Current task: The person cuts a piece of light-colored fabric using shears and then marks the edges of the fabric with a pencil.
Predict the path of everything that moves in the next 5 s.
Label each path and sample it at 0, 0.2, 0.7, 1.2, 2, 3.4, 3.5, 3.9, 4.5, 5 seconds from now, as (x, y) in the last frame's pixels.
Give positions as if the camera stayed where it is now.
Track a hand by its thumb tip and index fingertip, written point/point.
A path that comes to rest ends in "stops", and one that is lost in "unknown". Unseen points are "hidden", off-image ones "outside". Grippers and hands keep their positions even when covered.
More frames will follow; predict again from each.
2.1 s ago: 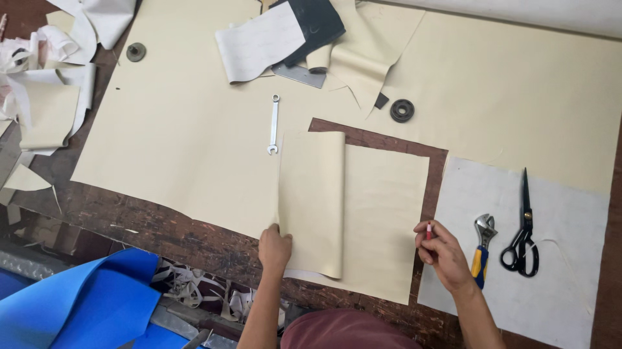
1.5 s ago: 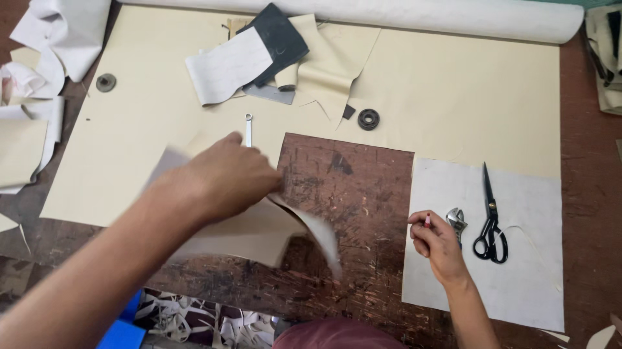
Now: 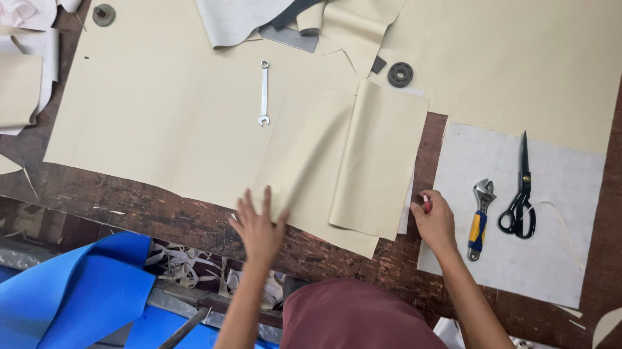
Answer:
red pencil: (427, 205) (382, 225) (276, 220) (258, 201) (350, 240) (324, 225) (322, 217) (318, 222) (328, 213) (322, 220)
cream fabric square with white backing: (311, 170) (308, 164) (336, 150) stops
left hand: (291, 211)/(267, 186) (261, 209)/(257, 188) (241, 194)/(253, 179) (251, 195)/(262, 177) (279, 194)/(288, 183) (307, 216)/(323, 190) (306, 218)/(324, 190) (306, 214)/(323, 187) stops
right hand: (411, 205)/(421, 194) (374, 231)/(379, 213) (275, 225)/(280, 208) (259, 206)/(261, 196) (349, 240)/(352, 234) (326, 230)/(326, 222) (324, 224)/(323, 215) (320, 225)/(319, 217) (329, 220)/(330, 212) (324, 224)/(325, 216)

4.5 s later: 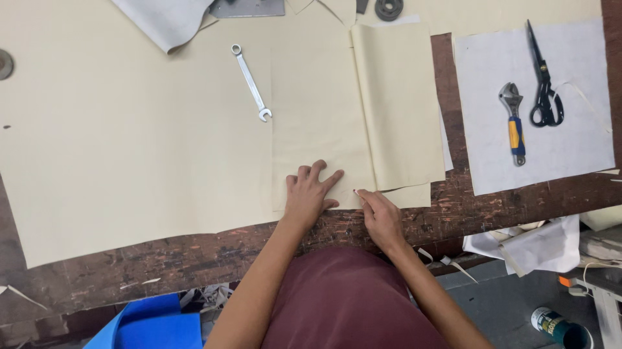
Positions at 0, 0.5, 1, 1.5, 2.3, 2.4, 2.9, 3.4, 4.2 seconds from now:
red pencil: (359, 195) (357, 204) (359, 206) (360, 204) (473, 146) (468, 152) (431, 169) (389, 189) (405, 184)
cream fabric square with white backing: (397, 106) (397, 106) (397, 106) (397, 106) (402, 99) (401, 105) (394, 123) (364, 152) (374, 154)
left hand: (334, 207)/(340, 172) (336, 206)/(341, 171) (339, 205)/(350, 173) (338, 205)/(349, 173) (318, 186)/(320, 169) (310, 186)/(312, 170) (358, 170)/(353, 152) (369, 174)/(359, 157) (394, 188)/(389, 188)
right hand: (364, 201)/(360, 192) (362, 208)/(358, 200) (362, 209)/(358, 203) (366, 207)/(362, 202) (439, 155)/(457, 149) (434, 156)/(455, 153) (401, 171)/(400, 168) (373, 199)/(376, 201) (393, 185)/(389, 186)

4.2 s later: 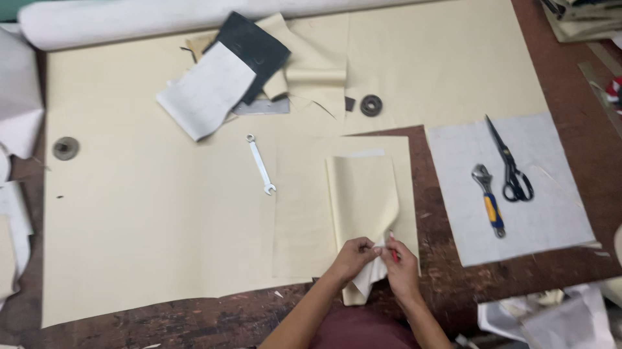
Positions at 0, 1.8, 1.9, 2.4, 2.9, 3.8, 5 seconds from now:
red pencil: (394, 250) hidden hidden (417, 272) (461, 270) (524, 266) hidden
black tailor's shears: (510, 165) (510, 165) (510, 165) (510, 165) (510, 165) (510, 165) (585, 141)
adjustable wrench with blue and yellow handle: (489, 201) (489, 201) (489, 201) (489, 201) (489, 201) (489, 201) (521, 180)
cream fabric square with white backing: (363, 221) (321, 194) (318, 207) (366, 246) outside (610, 291) hidden
cream fabric square with white backing: (316, 206) (289, 168) (292, 187) (357, 246) outside (598, 293) hidden
thin white fabric strip: (544, 172) (544, 172) (544, 172) (544, 172) (544, 172) (544, 172) (579, 178)
left hand: (382, 251)/(379, 253) (317, 232)/(317, 216) (320, 238)/(323, 221) (321, 267)/(325, 255) (389, 286)/(392, 274) (386, 266)/(385, 255) (455, 205)/(435, 186)
right hand: (382, 250)/(380, 252) (348, 196)/(337, 201) (351, 205)/(335, 211) (404, 267)/(400, 256) outside (515, 268)/(521, 256) (553, 156)/(566, 143)

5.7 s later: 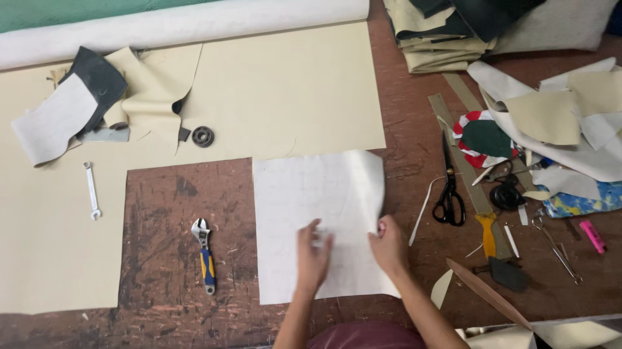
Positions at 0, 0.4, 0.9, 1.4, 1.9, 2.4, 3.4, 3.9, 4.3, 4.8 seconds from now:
red pencil: hidden hidden (411, 254) (410, 259) (417, 271) (417, 302) (389, 337) (377, 341) outside (416, 242)
cream fabric square with white backing: (322, 226) (313, 231) (290, 244) (280, 245) (219, 249) (205, 255) stops
cream fabric square with white backing: hidden (356, 222) (345, 237) (351, 241) (333, 248) (332, 263) (325, 254) stops
left hand: (327, 235)/(315, 218) (351, 220)/(347, 210) (252, 242)/(253, 242) (331, 279)/(321, 256) (199, 277)/(201, 256) (328, 305)/(317, 279) (332, 313)/(310, 275) outside/(361, 299) stops
right hand: (369, 236)/(376, 229) (360, 253)/(375, 229) (400, 245)/(402, 246) (397, 260)/(405, 250) (403, 275)/(405, 272) (403, 303)/(410, 310) (390, 340)/(379, 330) (386, 347)/(376, 338) outside (421, 247)/(417, 240)

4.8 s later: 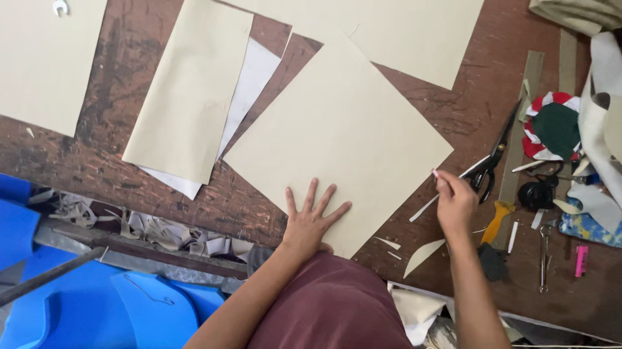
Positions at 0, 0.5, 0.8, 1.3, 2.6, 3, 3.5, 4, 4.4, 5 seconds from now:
red pencil: (435, 174) (453, 159) (379, 207) (364, 205) (382, 216) (388, 209) (397, 197) (425, 202) (432, 203) (426, 214)
cream fabric square with white backing: (194, 97) (194, 97) (194, 97) (194, 97) (194, 97) (194, 97) (194, 97) (194, 97) (217, 78) (360, 163)
left hand: (328, 256)/(351, 202) (331, 257)/(352, 203) (335, 256)/(354, 202) (332, 237)/(353, 186) (333, 233)/(355, 184) (333, 233)/(356, 184) (334, 232)/(355, 182) (253, 123)/(237, 95) (178, 74)/(164, 70) (311, 163)/(296, 133)
right hand: (438, 182)/(438, 173) (455, 164)/(455, 157) (386, 211)/(381, 204) (370, 214)/(365, 203) (388, 222)/(382, 213) (393, 218)/(387, 209) (404, 204)/(397, 198) (421, 213)/(412, 202) (431, 213)/(422, 204) (423, 219)/(434, 200)

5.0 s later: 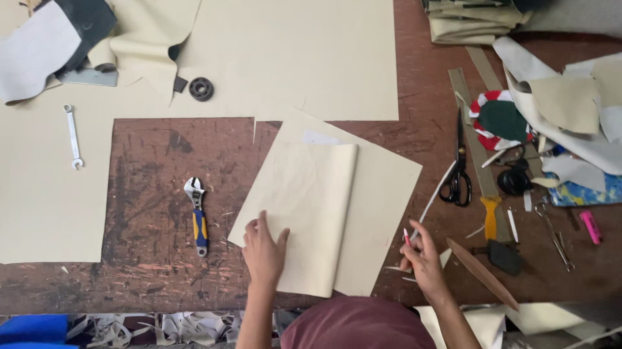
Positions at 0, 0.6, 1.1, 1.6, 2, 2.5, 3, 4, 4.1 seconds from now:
red pencil: (407, 239) (411, 261) (417, 190) (406, 190) (394, 229) (386, 250) (398, 247) stops
cream fabric square with white backing: (306, 215) (341, 209) (324, 192) (326, 206) (311, 186) (309, 184) (306, 187) (299, 191) (297, 192)
cream fabric square with white backing: (364, 204) (364, 204) (364, 204) (324, 210) (316, 189) (310, 185) (306, 188) (352, 198) (351, 198)
left hand: (288, 231)/(267, 212) (364, 242)/(357, 222) (289, 209)/(267, 181) (251, 188)/(244, 185) (281, 131)/(279, 116) (372, 223)/(362, 219) (353, 226)/(348, 226) (288, 237)/(293, 235) (283, 239)/(288, 237)
right hand: (406, 245)/(408, 225) (411, 241)/(407, 232) (403, 191)/(414, 174) (391, 196)/(395, 185) (379, 227)/(388, 233) (368, 247)/(372, 244) (385, 241)/(381, 238) (386, 247)/(383, 244) (387, 248)/(383, 243)

